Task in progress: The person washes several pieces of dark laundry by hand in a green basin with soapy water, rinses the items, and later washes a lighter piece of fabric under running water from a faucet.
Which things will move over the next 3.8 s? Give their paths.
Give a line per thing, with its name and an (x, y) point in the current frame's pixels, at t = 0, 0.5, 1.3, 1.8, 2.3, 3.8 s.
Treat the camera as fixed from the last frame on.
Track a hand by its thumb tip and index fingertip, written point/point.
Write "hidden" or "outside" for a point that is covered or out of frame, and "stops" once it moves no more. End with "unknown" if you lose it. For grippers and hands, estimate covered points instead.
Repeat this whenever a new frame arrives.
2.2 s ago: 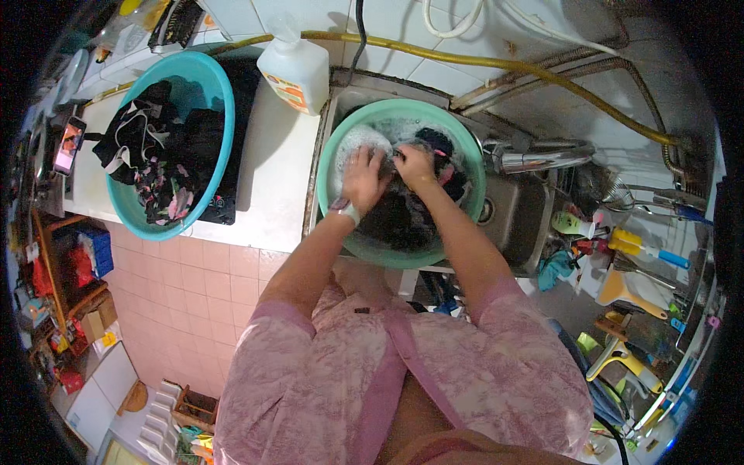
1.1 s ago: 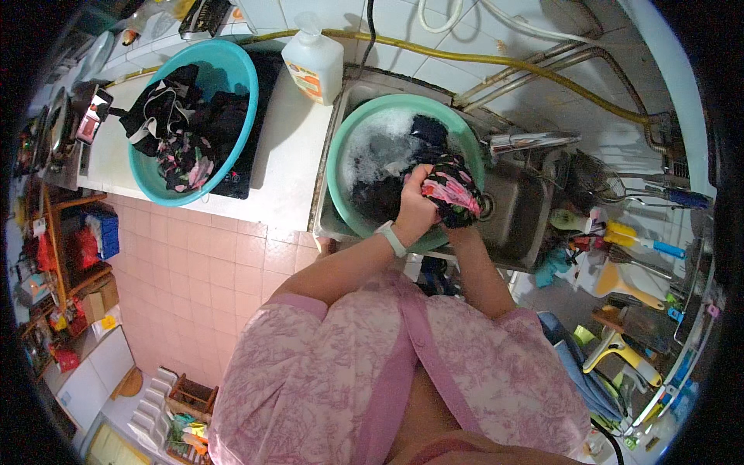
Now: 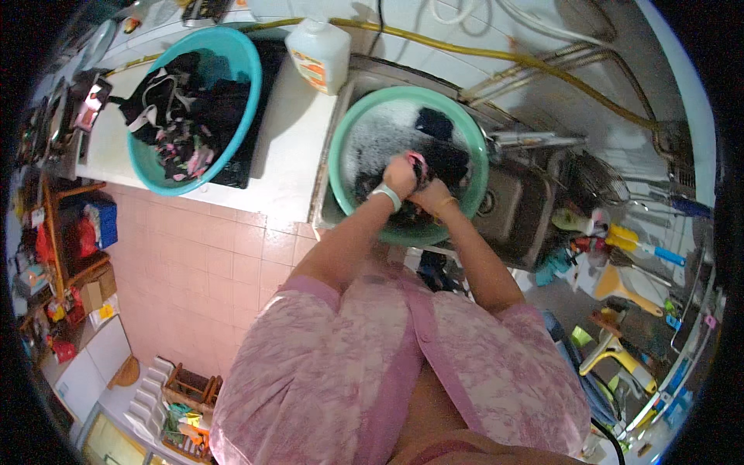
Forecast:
black and pink floral garment: (417, 174) (386, 164) (175, 109) (183, 110) stops
black underwear with white waistband: hidden hidden (454, 172) (454, 172) (404, 193) (454, 186)
navy garment with thin stripes: (435, 124) (435, 124) (418, 141) (411, 158) hidden (370, 147)
left hand: (412, 171)/(412, 163) (382, 155)/(378, 139) (223, 130)/(202, 114) (390, 176)/(382, 155) (366, 162)/(363, 162) (403, 164)/(406, 151)
right hand: (404, 199)/(413, 186) (406, 194)/(407, 156) (407, 167)/(412, 158) (422, 173)/(430, 152) (427, 150)/(430, 148) (510, 193)/(506, 183)

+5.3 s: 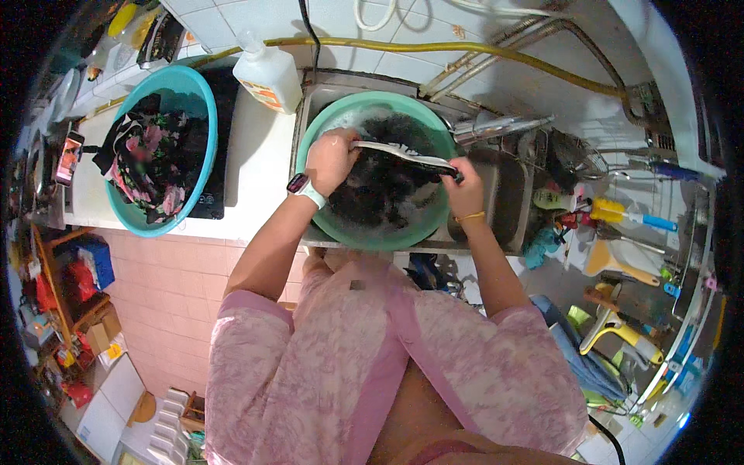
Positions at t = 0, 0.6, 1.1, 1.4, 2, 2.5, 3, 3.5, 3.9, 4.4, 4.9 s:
black underwear with white waistband: (401, 169) (432, 147) (382, 180) (389, 178) (477, 174) (420, 169) (393, 184) (399, 179) (395, 189) (330, 161) (192, 112)
left hand: (354, 151)/(355, 142) (369, 106)/(370, 87) (363, 175)/(371, 161) (379, 169)/(380, 158) (434, 181)/(430, 143) (423, 176)/(421, 147) (366, 162)/(372, 152) (390, 163)/(393, 157) (396, 179)/(392, 170) (302, 194)/(312, 185) (306, 199)/(309, 189)
right hand: (442, 177)/(451, 169) (490, 172)/(503, 165) (396, 177)/(398, 166) (398, 180)/(397, 161) (519, 189)/(518, 165) (449, 187)/(423, 182) (432, 166)/(406, 175) (385, 209)/(397, 201) (385, 216)/(395, 198) (367, 164)/(359, 167) (272, 164)/(275, 140)

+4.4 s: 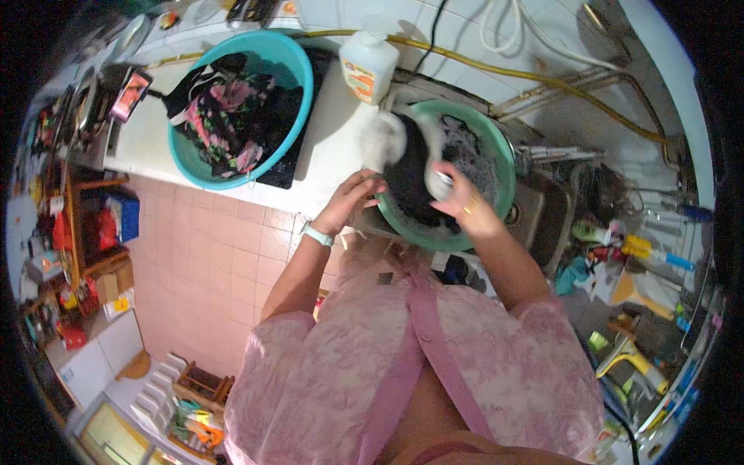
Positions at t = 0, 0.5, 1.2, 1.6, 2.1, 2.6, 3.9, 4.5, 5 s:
black underwear with white waistband: (405, 157) (282, 79) stops
navy garment with thin stripes: (457, 139) (457, 139) (429, 169) (444, 147) (437, 165) (442, 166) (456, 182) (509, 170) (451, 164)
left hand: (368, 184)/(376, 178) (368, 190)/(372, 182) (412, 181)/(409, 168) (419, 130)/(436, 143) (410, 168)/(420, 163) (413, 150)/(400, 140) (434, 206)/(438, 179) (430, 155)/(438, 131) (409, 173)/(423, 157)
right hand: (436, 167)/(427, 168) (346, 148)/(351, 127) (446, 180)/(451, 164) (422, 173)/(436, 160) (397, 192)/(412, 177) (462, 178)/(474, 173) (470, 186)/(471, 175) (534, 169)/(533, 156) (462, 190)/(470, 173)

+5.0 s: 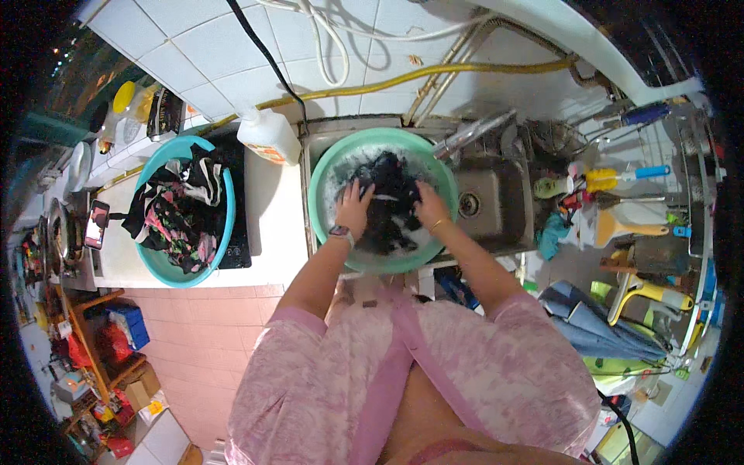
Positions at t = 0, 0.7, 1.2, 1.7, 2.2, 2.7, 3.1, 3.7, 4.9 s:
navy garment with thin stripes: (389, 186) (382, 185) (412, 209) (434, 197) (423, 219) (393, 212) (403, 206) (411, 214) (231, 207)
left hand: (360, 207)/(368, 187) (399, 216)/(406, 204) (390, 234)/(379, 205) (382, 172)/(395, 167) (405, 207)/(416, 199) (400, 207)/(409, 185) (405, 186)/(408, 177) (404, 194)/(400, 187) (202, 211)/(202, 186)
right hand: (416, 203)/(417, 184) (409, 211)/(404, 194) (435, 194)/(437, 191) (490, 193)/(492, 187) (438, 191)/(413, 190) (413, 208)/(392, 203) (408, 229)/(401, 205) (410, 235)/(409, 217) (398, 216)/(395, 204)

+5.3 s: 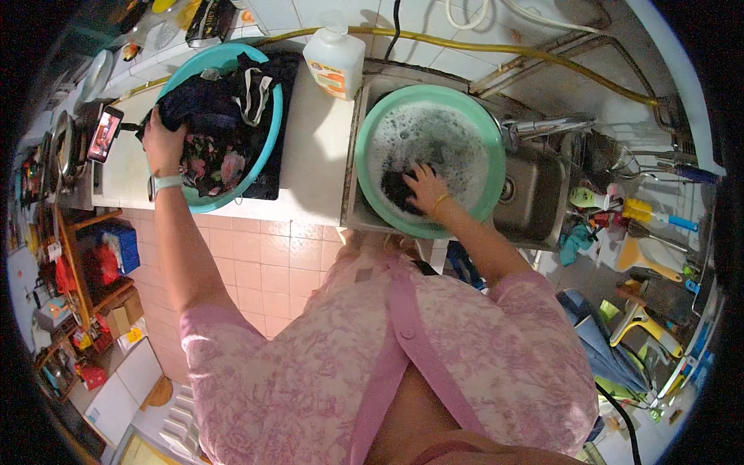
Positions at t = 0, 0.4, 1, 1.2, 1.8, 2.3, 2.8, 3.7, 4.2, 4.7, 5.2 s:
plain black garment: (405, 189) (418, 174) (440, 170) (440, 163) (432, 185) (438, 162) (441, 167) (425, 183) (423, 164) (423, 167) (428, 170)
left hand: (174, 125)/(155, 109) (367, 181)/(368, 169) (371, 170)/(374, 147) (381, 167)/(388, 136) (408, 165)/(405, 157) (417, 185)/(409, 168) (417, 163)/(410, 167) (408, 166)/(410, 153) (400, 165)/(381, 155) (411, 184)/(393, 161) (393, 178)/(380, 172)
right hand: (412, 195)/(408, 176) (446, 169)/(450, 167) (501, 180)/(505, 178) (481, 180)/(486, 170) (439, 169)/(444, 150) (462, 168)/(460, 153) (456, 200)/(443, 194) (430, 166)/(435, 156) (432, 189)/(430, 184) (429, 189)/(425, 168) (480, 160)/(481, 155)

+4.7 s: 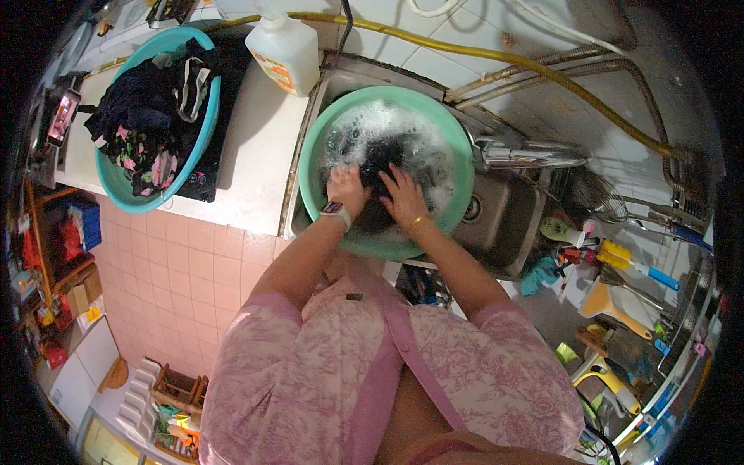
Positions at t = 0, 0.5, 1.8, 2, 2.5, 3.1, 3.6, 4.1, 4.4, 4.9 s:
plain black garment: (378, 177) (382, 182) (393, 193) (391, 192) (402, 189) (391, 190) (388, 195) (388, 194) (393, 189) (412, 198)
left hand: (368, 191)/(351, 164) (346, 184)/(333, 176) (403, 237)/(403, 227) (384, 199)/(378, 179) (337, 179)/(341, 156) (359, 200)/(367, 176) (370, 197)/(362, 172) (375, 222)/(364, 206) (364, 183)/(359, 151) (395, 178)/(380, 165)
right hand: (386, 199)/(385, 176) (446, 173)/(448, 168) (411, 169)/(429, 155) (390, 174)/(403, 157) (452, 189)/(457, 182) (387, 242)/(384, 227) (397, 171)/(395, 168) (394, 171)/(398, 161) (419, 195)/(420, 185) (435, 233)/(436, 221)

